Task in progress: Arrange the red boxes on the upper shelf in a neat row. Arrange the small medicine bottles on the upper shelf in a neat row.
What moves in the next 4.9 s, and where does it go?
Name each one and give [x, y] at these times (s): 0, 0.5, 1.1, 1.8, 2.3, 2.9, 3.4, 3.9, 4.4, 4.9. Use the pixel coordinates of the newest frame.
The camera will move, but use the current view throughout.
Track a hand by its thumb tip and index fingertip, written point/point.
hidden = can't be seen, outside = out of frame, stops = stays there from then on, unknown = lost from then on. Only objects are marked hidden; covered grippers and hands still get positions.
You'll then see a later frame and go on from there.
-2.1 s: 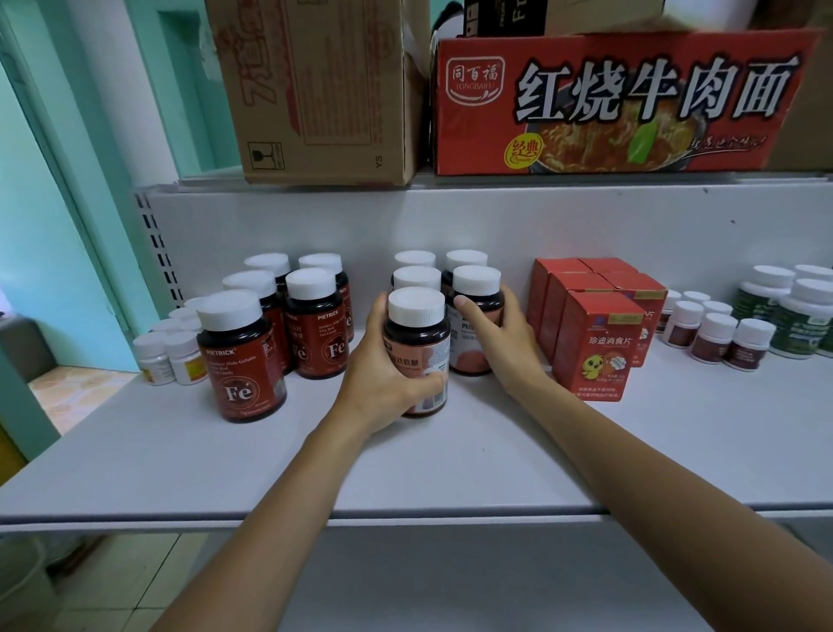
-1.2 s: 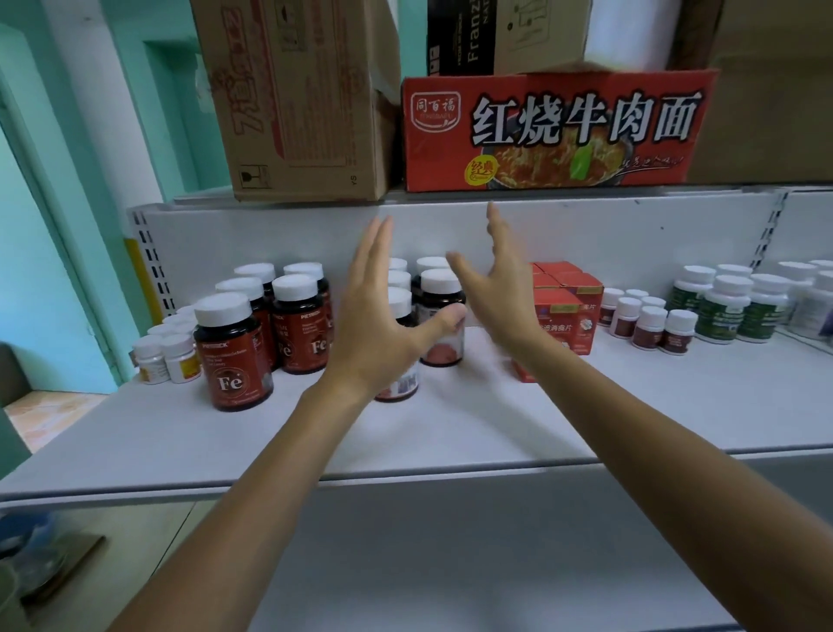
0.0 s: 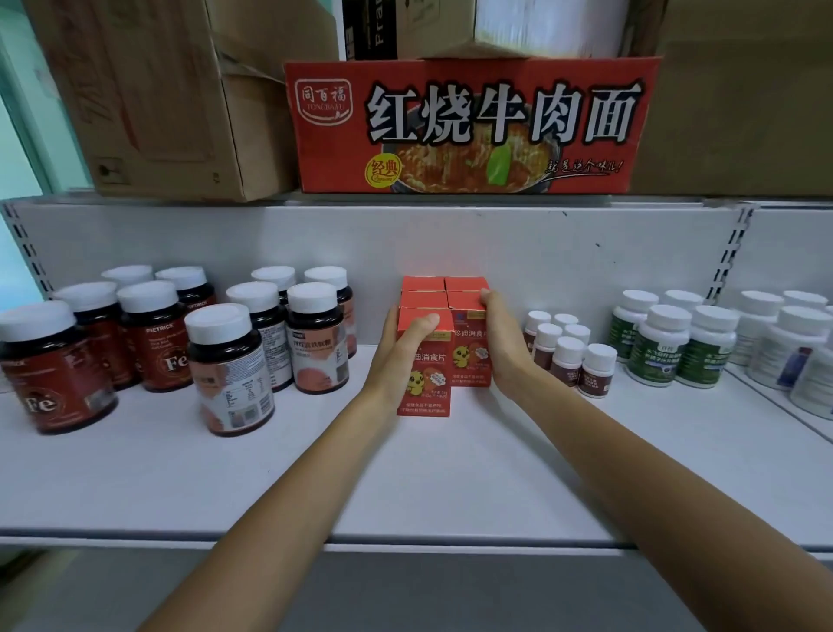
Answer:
bunch of red medicine boxes: [442, 341] [442, 342] [444, 340] [425, 340] stops
bunch of small maroon-label bottles: [570, 352] [570, 352] [570, 352] [570, 352] [563, 349] [558, 340] [555, 338] [556, 340] [556, 343] [556, 347]
left hand: [448, 317]/[436, 307] [437, 318]/[435, 310] [432, 312]/[399, 285] [566, 339]/[539, 282] [598, 387]/[557, 344] [605, 376]/[533, 319] [595, 368]/[553, 323] [596, 370]/[548, 317] [662, 356]/[634, 298] [701, 384]/[653, 318]
right hand: [480, 292]/[453, 306] [480, 287]/[452, 305] [480, 286]/[451, 304] [629, 316]/[626, 266] [582, 378]/[583, 356] [594, 300]/[557, 328] [573, 318]/[572, 331] [576, 317]/[570, 319] [672, 302]/[676, 244] [698, 362]/[725, 295]

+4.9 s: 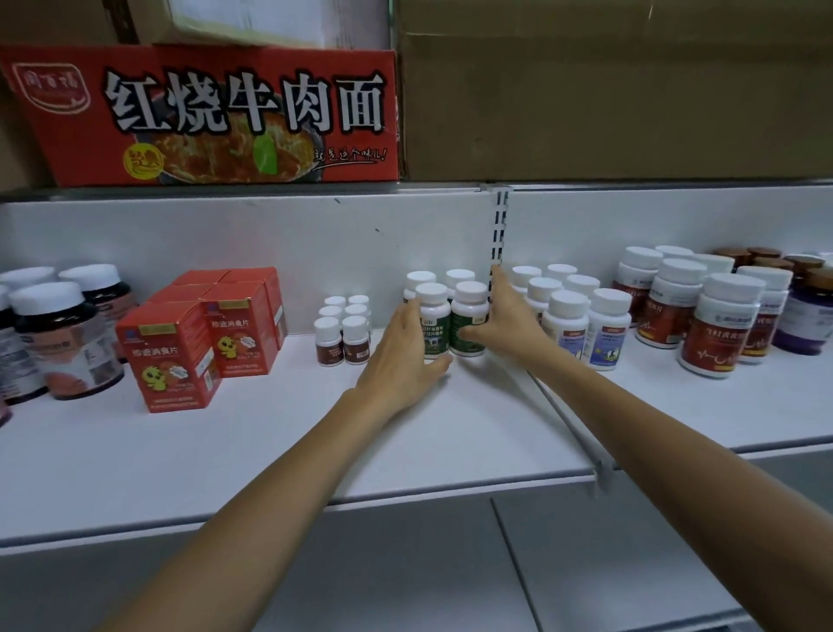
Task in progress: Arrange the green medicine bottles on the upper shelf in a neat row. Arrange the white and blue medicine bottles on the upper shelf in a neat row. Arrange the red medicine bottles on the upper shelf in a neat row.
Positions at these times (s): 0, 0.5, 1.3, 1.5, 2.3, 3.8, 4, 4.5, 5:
bunch of white bottles with red labels: [700, 309] [700, 309] [700, 309] [700, 309] [700, 309] [680, 308] [669, 305] [657, 305] [667, 303]
left hand: [451, 353]/[419, 296] [444, 347]/[410, 304] [497, 310]/[446, 244] [590, 335]/[533, 260] [582, 362]/[539, 296] [758, 352]/[704, 300] [730, 345]/[691, 299] [720, 337]/[662, 296] [721, 341]/[647, 287]
right hand: [460, 333]/[487, 270] [452, 338]/[465, 291] [496, 285]/[517, 208] [578, 264]/[599, 192] [600, 354]/[563, 305] [766, 336]/[764, 300] [745, 339]/[729, 306] [702, 344]/[682, 294] [702, 323]/[677, 291]

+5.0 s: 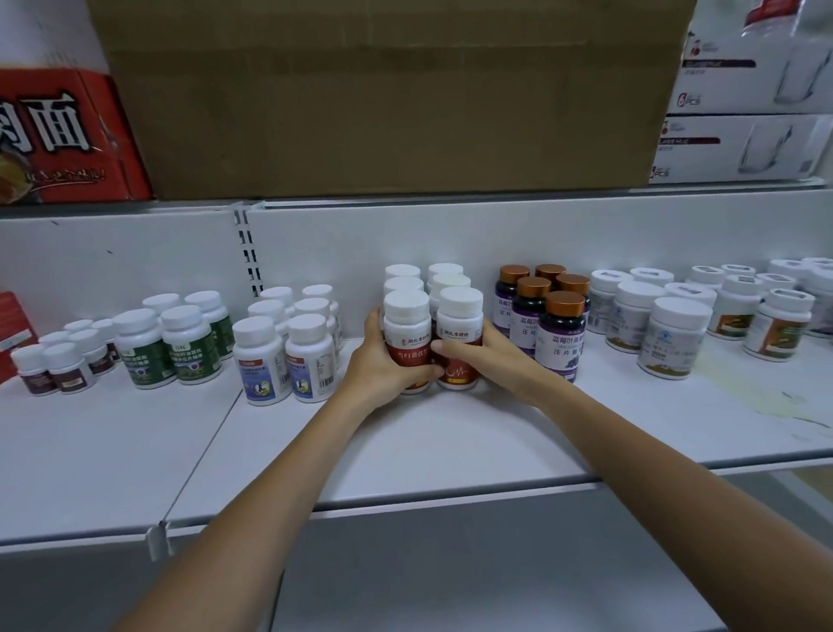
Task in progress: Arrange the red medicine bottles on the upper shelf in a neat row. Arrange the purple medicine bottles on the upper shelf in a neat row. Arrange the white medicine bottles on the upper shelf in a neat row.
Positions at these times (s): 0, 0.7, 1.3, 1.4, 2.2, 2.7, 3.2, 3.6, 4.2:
left hand: [446, 372]/[397, 311] [448, 362]/[396, 298] [445, 349]/[360, 280] [467, 343]/[403, 273] [569, 346]/[519, 294] [556, 346]/[523, 293] [568, 338]/[487, 278] [597, 327]/[536, 262] [709, 359]/[612, 301]
right hand: [424, 352]/[434, 314] [466, 280]/[448, 286] [499, 310]/[520, 279] [532, 303]/[539, 284] [561, 317]/[565, 293] [548, 318]/[550, 288] [556, 323]/[564, 286] [623, 302]/[642, 234] [716, 325]/[727, 287]

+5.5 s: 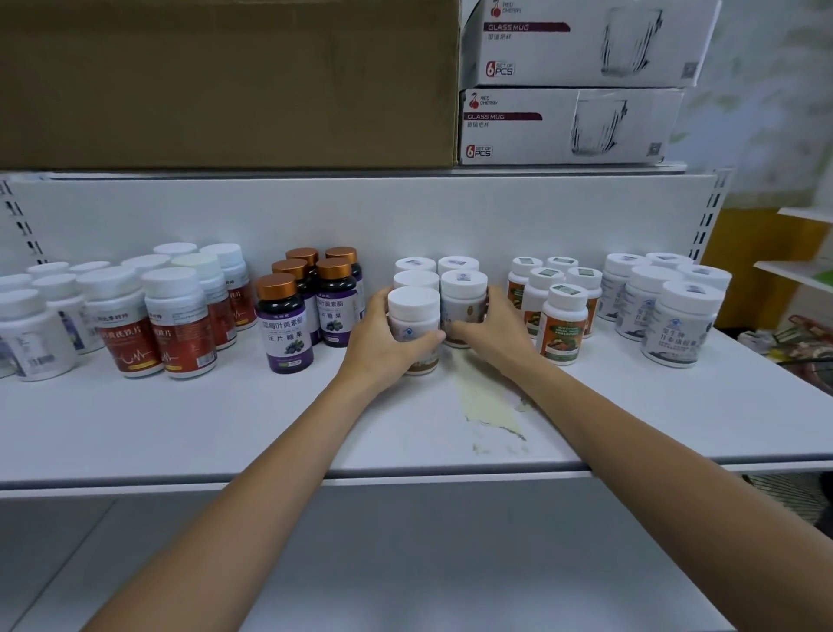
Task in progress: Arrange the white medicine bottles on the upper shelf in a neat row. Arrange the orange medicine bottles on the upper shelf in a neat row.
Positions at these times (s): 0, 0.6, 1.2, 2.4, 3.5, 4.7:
bunch of white bottles with beige labels: [437, 310] [436, 312] [436, 311] [410, 311] stops
bunch of orange-label bottles: [554, 306] [554, 306] [554, 306] [554, 306] [552, 299] [588, 301]
left hand: [443, 333]/[407, 286] [422, 341]/[406, 285] [434, 336]/[370, 277] [528, 262]/[491, 206] [568, 325]/[536, 292] [627, 312]/[588, 247]
right hand: [444, 323]/[467, 294] [475, 308]/[473, 285] [450, 313]/[477, 285] [562, 253]/[569, 199] [554, 317]/[578, 303] [634, 285]/[649, 226]

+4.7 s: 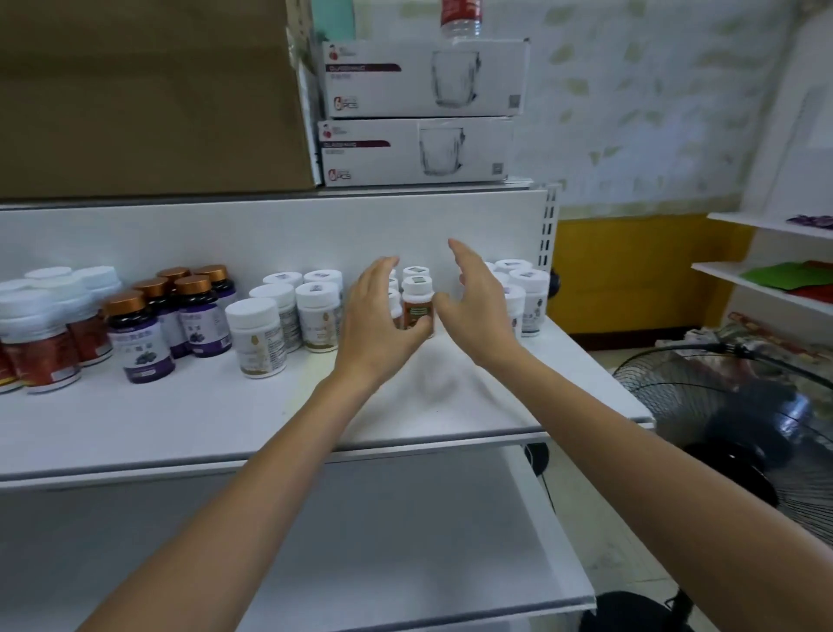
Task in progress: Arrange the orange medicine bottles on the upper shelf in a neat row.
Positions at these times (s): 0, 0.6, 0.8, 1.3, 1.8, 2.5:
bunch of white jars with grey labels: [522, 297] [522, 297] [506, 305] [499, 304] [504, 306] [506, 304]
left hand: [428, 313]/[396, 258] [522, 339]/[474, 295] [527, 335]/[480, 289] [522, 333]/[480, 289] [528, 330]/[454, 275] [522, 337]/[451, 286]
right hand: [440, 289]/[453, 237] [546, 312]/[560, 277] [520, 312]/[530, 279] [508, 320]/[524, 291] [512, 319]/[527, 288] [533, 326]/[546, 292]

